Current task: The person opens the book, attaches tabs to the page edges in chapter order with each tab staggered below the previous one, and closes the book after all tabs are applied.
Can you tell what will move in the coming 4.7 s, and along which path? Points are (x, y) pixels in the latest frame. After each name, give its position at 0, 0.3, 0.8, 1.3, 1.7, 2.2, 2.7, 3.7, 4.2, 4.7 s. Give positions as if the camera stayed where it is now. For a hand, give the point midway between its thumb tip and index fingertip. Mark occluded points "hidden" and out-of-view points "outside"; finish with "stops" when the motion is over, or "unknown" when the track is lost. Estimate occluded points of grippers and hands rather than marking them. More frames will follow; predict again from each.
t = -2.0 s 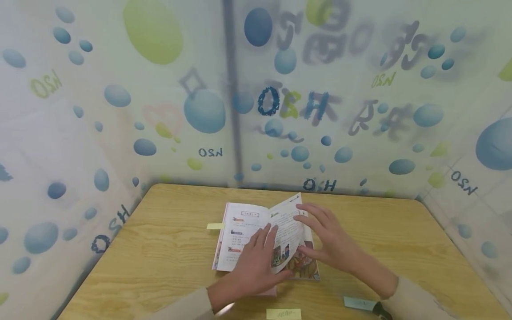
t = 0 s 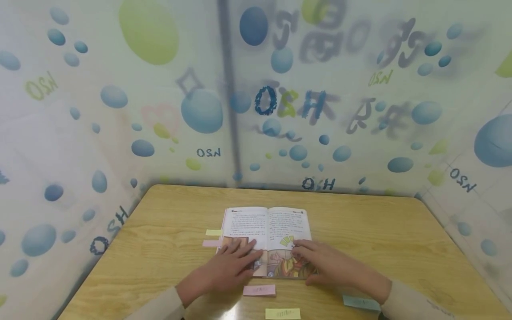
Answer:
right hand: (293, 268) (294, 267) (299, 259) (301, 253) (298, 240) (301, 237) (295, 265) (294, 268) (300, 265) (299, 251)

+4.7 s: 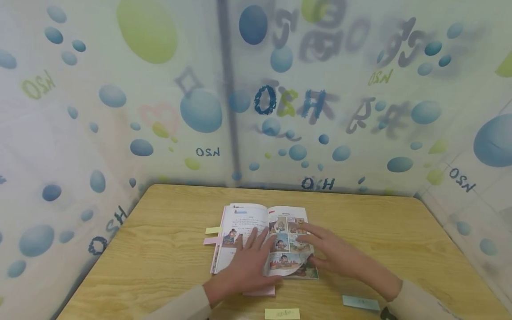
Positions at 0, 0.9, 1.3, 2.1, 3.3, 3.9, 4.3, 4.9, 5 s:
left hand: (275, 257) (281, 248) (274, 242) (268, 238) (279, 248) (281, 254) (281, 257) (281, 261) unknown
right hand: (299, 251) (299, 239) (302, 238) (301, 246) (312, 241) (313, 237) (305, 248) (293, 269) (294, 268)

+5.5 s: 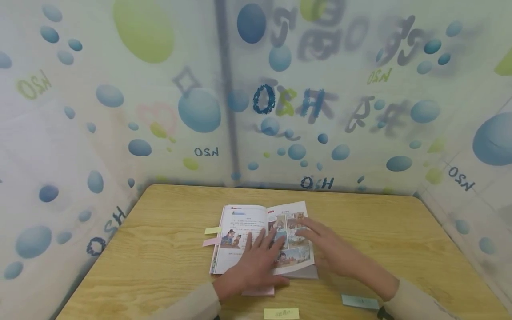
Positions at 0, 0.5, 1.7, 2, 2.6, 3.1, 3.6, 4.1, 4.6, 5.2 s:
left hand: (283, 257) (283, 244) (247, 229) (244, 233) (242, 245) (254, 255) (266, 254) (272, 254) stops
right hand: (298, 248) (295, 239) (301, 246) (299, 248) (299, 254) (305, 253) (319, 258) (335, 278) (347, 304) (346, 298)

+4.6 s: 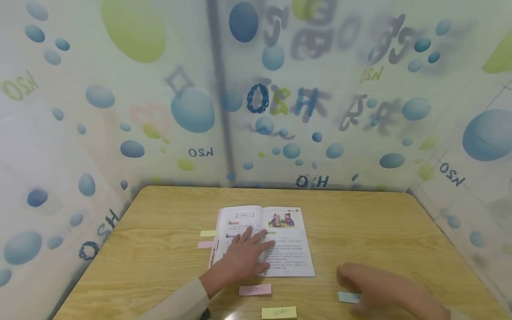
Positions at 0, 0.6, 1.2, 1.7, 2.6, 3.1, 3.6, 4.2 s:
blue sticky tab pad: (353, 298) (350, 293) (337, 271) (322, 254) (293, 248) (286, 249) stops
left hand: (268, 254) (268, 254) (269, 252) (269, 250) (278, 246) (278, 250) stops
right hand: (343, 301) (341, 295) (329, 274) (316, 258) (288, 251) (279, 254) (280, 253) (286, 251)

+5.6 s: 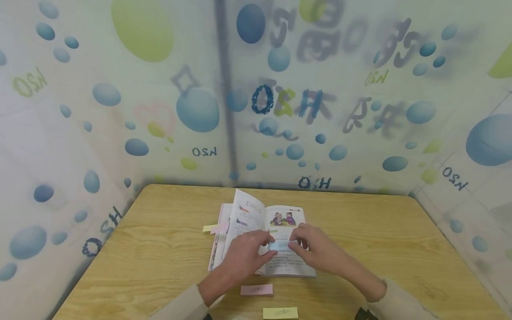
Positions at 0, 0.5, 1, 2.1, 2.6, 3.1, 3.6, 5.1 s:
blue sticky tab pad: (283, 245) (281, 247) (284, 249) (300, 270) (303, 287) (301, 291) stops
single blue sticky tab: hidden hidden (287, 246) (309, 229) (311, 233) (308, 235) (304, 237) (303, 241)
left hand: (272, 248) (273, 250) (274, 251) (289, 275) (291, 289) (291, 289) (293, 266) (288, 240)
right hand: (285, 247) (277, 248) (285, 249) (317, 232) (317, 234) (315, 237) (312, 238) (306, 243)

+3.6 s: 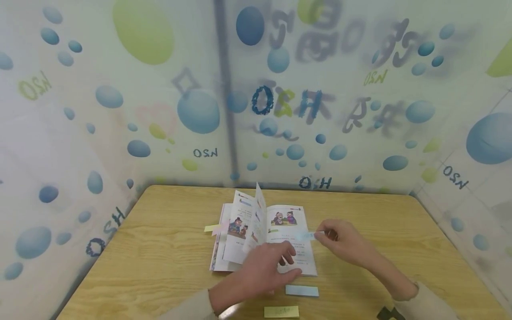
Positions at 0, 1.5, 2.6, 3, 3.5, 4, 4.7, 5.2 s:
single blue sticky tab: (304, 236) (303, 240) (317, 251) (317, 254) (317, 256) (318, 256) (317, 256) hidden
left hand: (293, 265) (288, 239) (305, 250) (304, 253) (303, 254) (304, 252) (295, 254) (257, 249)
right hand: (312, 237) (307, 242) (323, 251) (322, 253) (319, 255) (322, 257) (316, 249) (299, 250)

